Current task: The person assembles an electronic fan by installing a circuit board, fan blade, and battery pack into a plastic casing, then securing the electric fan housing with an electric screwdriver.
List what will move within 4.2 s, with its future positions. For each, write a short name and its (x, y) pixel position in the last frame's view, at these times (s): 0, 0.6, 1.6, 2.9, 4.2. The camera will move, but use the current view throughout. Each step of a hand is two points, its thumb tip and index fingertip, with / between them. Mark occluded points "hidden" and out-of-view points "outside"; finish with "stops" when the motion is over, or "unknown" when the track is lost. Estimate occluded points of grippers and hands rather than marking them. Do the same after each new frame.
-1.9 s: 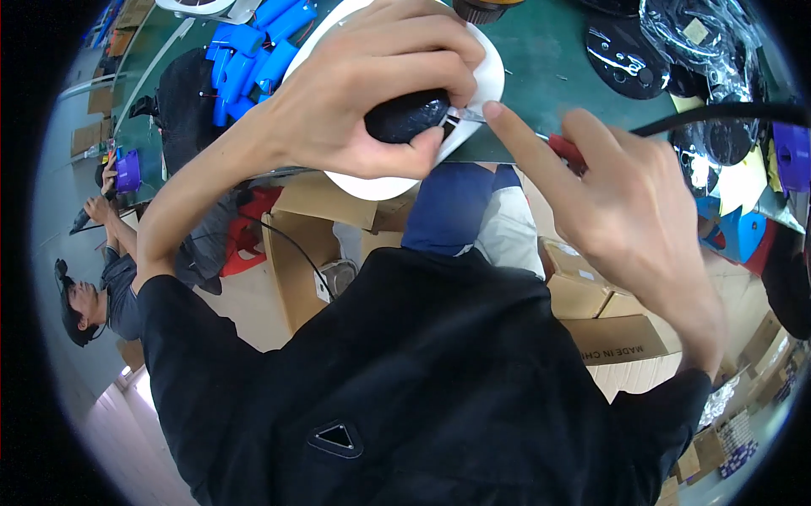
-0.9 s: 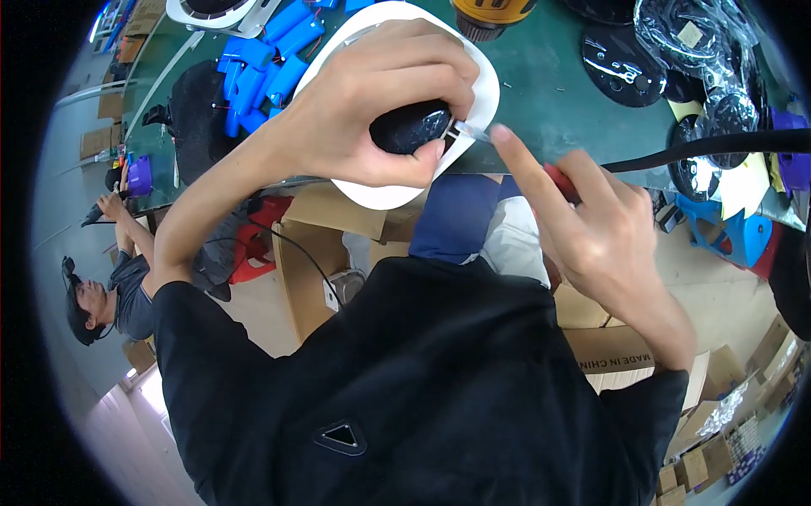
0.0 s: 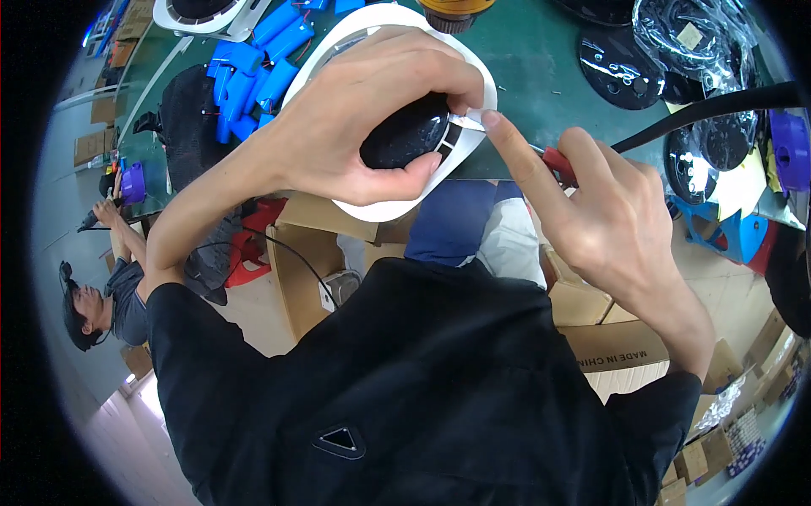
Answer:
white fan housing with black round cover: (392, 111) (389, 110) (391, 111) (382, 102) (415, 90)
red-handled flat screwdriver: (537, 149) (534, 141) (535, 145) (523, 204) (552, 156)
left hand: (422, 153)/(468, 107) (412, 145)/(413, 111) (417, 153)/(405, 125) (314, 236)/(294, 225) (428, 144)/(479, 62)
right hand: (556, 176)/(488, 116) (565, 163)/(493, 108) (552, 164)/(484, 109) (534, 236)/(505, 192) (578, 193)/(526, 143)

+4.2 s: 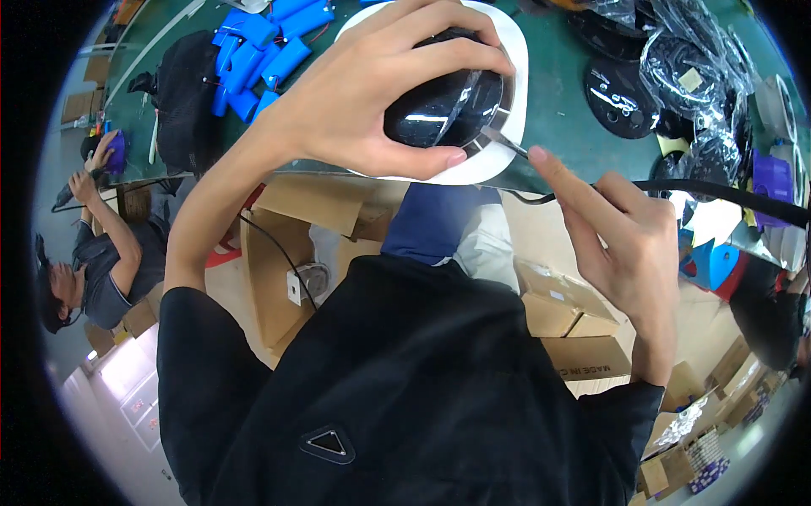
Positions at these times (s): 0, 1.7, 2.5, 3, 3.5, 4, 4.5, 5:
white fan housing with black round cover: (431, 89) (440, 99) (476, 127) (479, 127) (466, 103) (460, 94) (461, 90) (459, 78)
red-handled flat screwdriver: (553, 168) (544, 196) (531, 202) (516, 199) (536, 181) (520, 185) (515, 184) (511, 181)
left hand: (437, 143)/(499, 73) (422, 134)/(527, 97) (440, 132)/(502, 91) (487, 147)/(566, 96) (464, 124)/(520, 50) (459, 113)/(509, 45) (468, 125)/(520, 39) (471, 120)/(458, 23)
right hand: (570, 205)/(532, 153) (572, 227)/(510, 173) (553, 232)/(495, 176) (542, 230)/(486, 176) (553, 218)/(503, 155) (545, 220)/(493, 163) (530, 225)/(492, 161) (525, 222)/(490, 155)

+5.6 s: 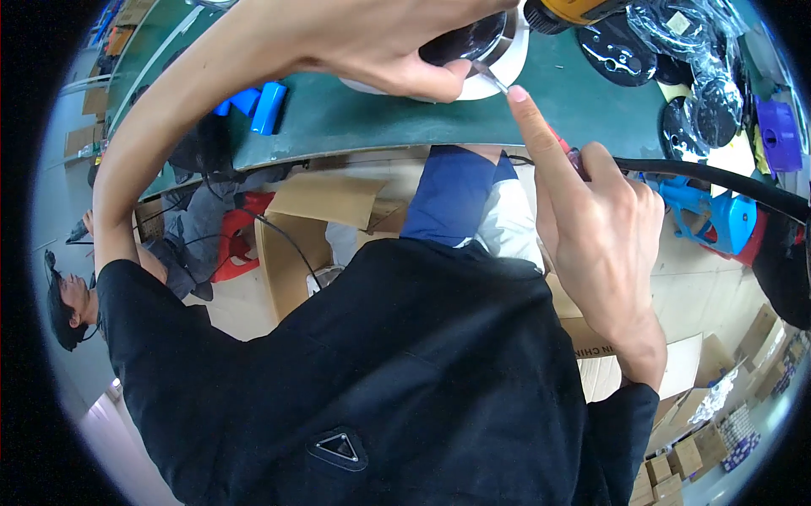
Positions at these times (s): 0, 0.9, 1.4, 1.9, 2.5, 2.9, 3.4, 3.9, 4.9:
white fan housing with black round cover: (446, 35) (439, 38) (443, 40) (443, 35) (442, 32) (437, 35) (433, 27) stops
red-handled flat screwdriver: (547, 124) (556, 99) (578, 118) (562, 120) (577, 100) (574, 99) (578, 104) (563, 97) (553, 86)
left hand: (488, 78)/outside (461, 22)/(519, 1) (465, 79)/(506, 21) (467, 77)/(502, 26) (462, 81)/(497, 33) (439, 80)/(484, 34) (434, 70)/(474, 4) (440, 75)/(481, 29) (443, 65)/(469, 25)
right hand: (558, 171)/(516, 98) (575, 139)/(537, 73) (595, 157)/(541, 91) (586, 165)/(534, 95) (601, 138)/(547, 73) (597, 136)/(538, 77) (589, 139)/(543, 74) (589, 136)/(533, 74) (593, 124)/(531, 62)

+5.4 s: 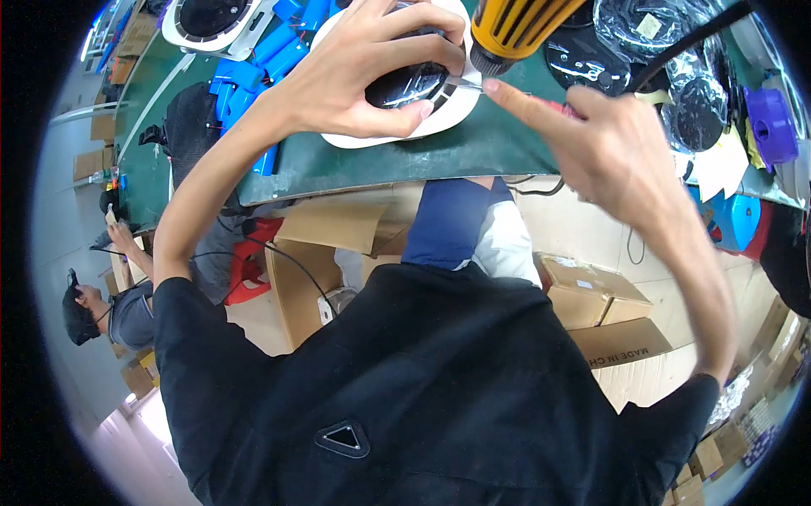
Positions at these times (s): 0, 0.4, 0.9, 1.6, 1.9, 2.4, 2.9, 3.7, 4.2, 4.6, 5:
white fan housing with black round cover: (398, 67) (388, 64) (391, 66) (393, 65) (388, 62) (376, 58) (381, 76) (386, 73) (373, 76) stops
red-handled flat screwdriver: (532, 99) (515, 108) (521, 101) (504, 106) (518, 94) (515, 76) (496, 118) (490, 120) (497, 109) (486, 117) (482, 140)
left hand: (410, 108)/(432, 63) (401, 98)/(423, 62) (398, 95)/(422, 62) (404, 92)/(430, 59) (409, 88)/(446, 32) (391, 96)/(399, 23) (381, 125)/(418, 69) (401, 108)/(436, 54) (377, 116)/(404, 39) (384, 115)/(395, 28) (397, 112)/(402, 30)
right hand: (541, 142)/(488, 90) (521, 159)/(486, 86) (544, 130)/(481, 83) (528, 138)/(468, 89) (525, 111)/(483, 65) (516, 96)/(475, 57) (512, 138)/(465, 99) (514, 153)/(463, 107) (510, 126)/(465, 92) (507, 151)/(449, 106) (496, 170)/(443, 114)

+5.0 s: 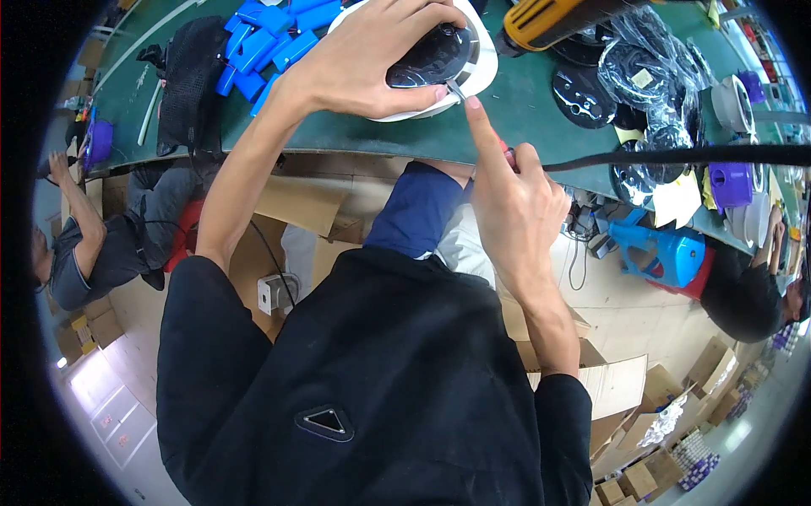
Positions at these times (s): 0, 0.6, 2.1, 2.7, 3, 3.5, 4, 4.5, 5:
white fan housing with black round cover: (418, 53) (406, 58) (406, 62) (403, 63) (404, 56) (406, 59) (413, 54) (406, 60) (418, 66)
red-handled flat screwdriver: (493, 134) (506, 114) (500, 115) (483, 132) (482, 126) (503, 122) (482, 115) (482, 139) (521, 122)
left hand: (426, 90)/(464, 23) (403, 98)/(459, 37) (399, 110)/(459, 42) (402, 107)/(457, 41) (394, 93)/(446, 41) (431, 36)/(440, 17) (404, 7)/(395, 4) (385, 68)/(429, 23) (391, 67)/(427, 24)
right hand: (495, 164)/(469, 103) (512, 132)/(484, 97) (507, 130)/(474, 98) (499, 165)/(451, 111) (493, 145)/(467, 99) (489, 149)/(479, 107) (490, 131)/(458, 97) (504, 158)/(461, 120) (539, 149)/(503, 109)

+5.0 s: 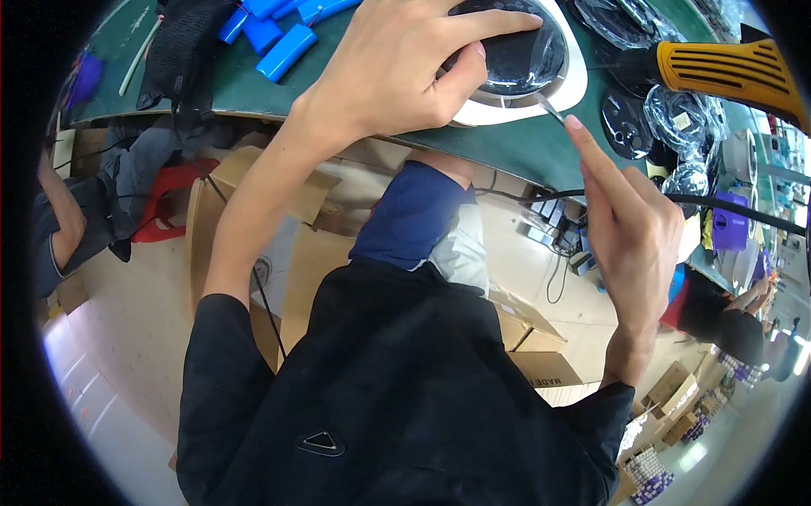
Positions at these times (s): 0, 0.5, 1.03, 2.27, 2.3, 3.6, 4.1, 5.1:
red-handled flat screwdriver: (588, 144) (586, 141) (585, 149) (582, 131) (582, 132) (580, 136) (574, 143) (567, 141)
left hand: (475, 44)/(525, 11) (481, 48)/(518, 14) (484, 65)/(536, 6) (490, 97)/(583, 46) (490, 98)/(581, 44) (493, 87)/(583, 44) (490, 69)/(549, 17) (476, 93)/(572, 48)
right hand: (596, 176)/(575, 127) (595, 179)/(571, 120) (591, 177)/(563, 114) (589, 165)/(565, 101) (589, 165)/(565, 102) (587, 170)/(563, 111) (588, 191)/(560, 106) (572, 180)/(548, 111)

